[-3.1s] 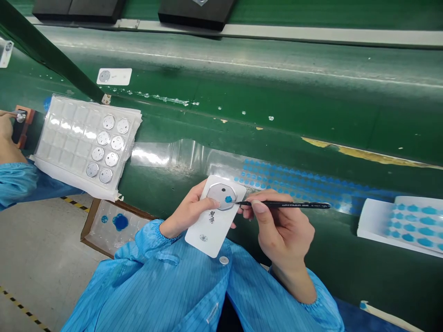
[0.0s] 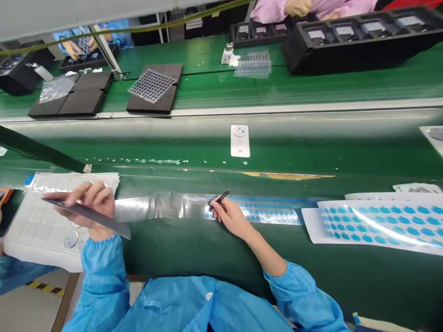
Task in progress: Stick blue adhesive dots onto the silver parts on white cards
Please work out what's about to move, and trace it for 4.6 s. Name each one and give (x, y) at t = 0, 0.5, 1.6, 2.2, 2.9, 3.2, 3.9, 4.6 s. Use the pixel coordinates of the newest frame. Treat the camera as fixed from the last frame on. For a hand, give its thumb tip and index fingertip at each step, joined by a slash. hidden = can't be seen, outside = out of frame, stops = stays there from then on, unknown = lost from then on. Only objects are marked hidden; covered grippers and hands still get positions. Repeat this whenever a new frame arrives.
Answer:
black tweezers: (219, 200) (221, 200) (222, 223) (221, 223) (248, 236) (211, 222) (192, 246) (219, 163)
white card with silver disc: (89, 216) (177, 235) (191, 261) (190, 261) (190, 254) (189, 249) (165, 241) (204, 150)
blue adhesive dot: hidden (207, 216) (197, 246) (196, 244) (190, 232) (188, 228) (198, 174) (205, 140)
left hand: (43, 213)/(45, 201) (180, 220)/(178, 202) (200, 250)/(202, 226) (199, 249)/(201, 226) (195, 236)/(197, 230) (190, 232)/(190, 224) (154, 226)/(158, 221) (150, 242)/(152, 234)
right hand: (212, 201)/(211, 206) (214, 203)/(213, 208) (208, 228)/(205, 233) (208, 229)/(205, 233) (230, 236)/(223, 241) (201, 231)/(198, 223) (180, 253)/(187, 252) (212, 166)/(221, 171)

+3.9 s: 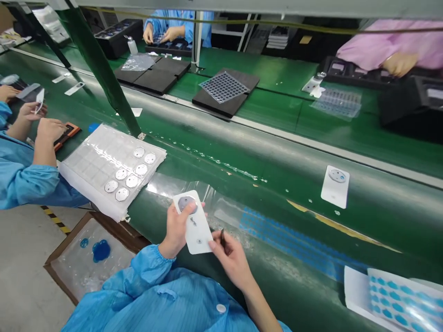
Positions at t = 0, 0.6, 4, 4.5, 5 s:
black tweezers: (222, 238) (276, 177) hidden hidden (329, 290)
white card with silver disc: (194, 222) (261, 158) (324, 169) stops
white card with silver disc: (136, 112) (136, 112) (136, 112) (136, 112) (175, 121)
blue adhesive dot: (254, 179) (268, 149) (331, 159) stops
left hand: (199, 203)/(195, 202) (183, 216)/(183, 211) (188, 143)/(187, 137) (181, 138)/(177, 132) (172, 129)/(160, 116)
right hand: (209, 239)/(212, 242) (270, 176)/(272, 186) unknown

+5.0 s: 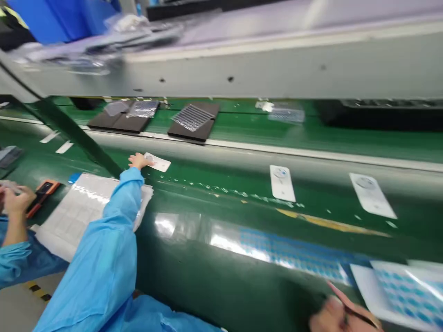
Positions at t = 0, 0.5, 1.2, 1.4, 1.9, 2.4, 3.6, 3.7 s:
black tweezers: (353, 313) (267, 222) (274, 242) (262, 244) (262, 251) (261, 251) (272, 262) (256, 259)
white card with silver disc: (157, 162) (189, 214) (227, 263) (226, 273) (222, 281) (220, 281) (216, 277) (218, 274)
blue adhesive dot: hidden hidden (244, 250) (232, 256) (229, 263) (228, 261) hidden hidden
left hand: (157, 166)/(143, 156) (182, 199)/(183, 182) (233, 251)/(226, 234) (235, 259)/(229, 242) (234, 267)/(230, 248) (233, 266)/(228, 247) (223, 253)/(214, 247) (219, 250)/(211, 243)
right hand: (308, 276)/(304, 268) (259, 221)/(254, 224) (264, 238)/(256, 243) (250, 244)/(245, 249) (248, 250)/(242, 254) (247, 251)/(242, 255) (264, 258)/(251, 258) (255, 258)/(242, 261)

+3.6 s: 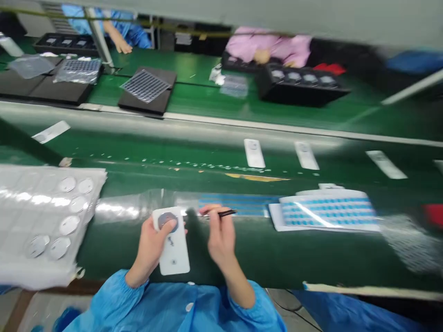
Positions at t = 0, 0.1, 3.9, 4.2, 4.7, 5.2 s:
black tweezers: (220, 214) (209, 216) hidden hidden hidden (236, 187)
white card with silver disc: (171, 241) (171, 237) hidden hidden hidden (235, 151)
white card with silver disc: (51, 132) (51, 132) (86, 145) (115, 152) (79, 296) (167, 275)
left hand: (180, 218)/(174, 216) (177, 216)/(171, 213) (90, 140)/(86, 137) (109, 160)/(103, 155) (82, 246)/(112, 232) (189, 238)/(193, 236)

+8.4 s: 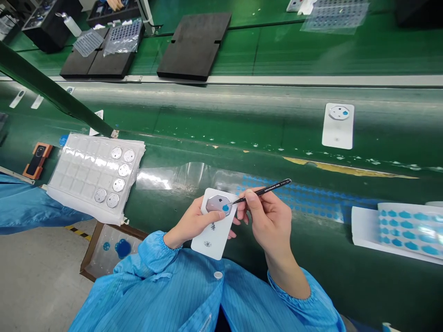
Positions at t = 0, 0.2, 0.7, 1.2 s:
black tweezers: (262, 192) (263, 192) (263, 197) (237, 194)
left hand: (231, 214)/(233, 207) (230, 214)/(233, 207) (230, 207)/(231, 204) (225, 209)/(221, 185)
right hand: (246, 191)/(239, 197) (247, 192)/(240, 200) (249, 196)/(242, 199) (224, 203)/(220, 195)

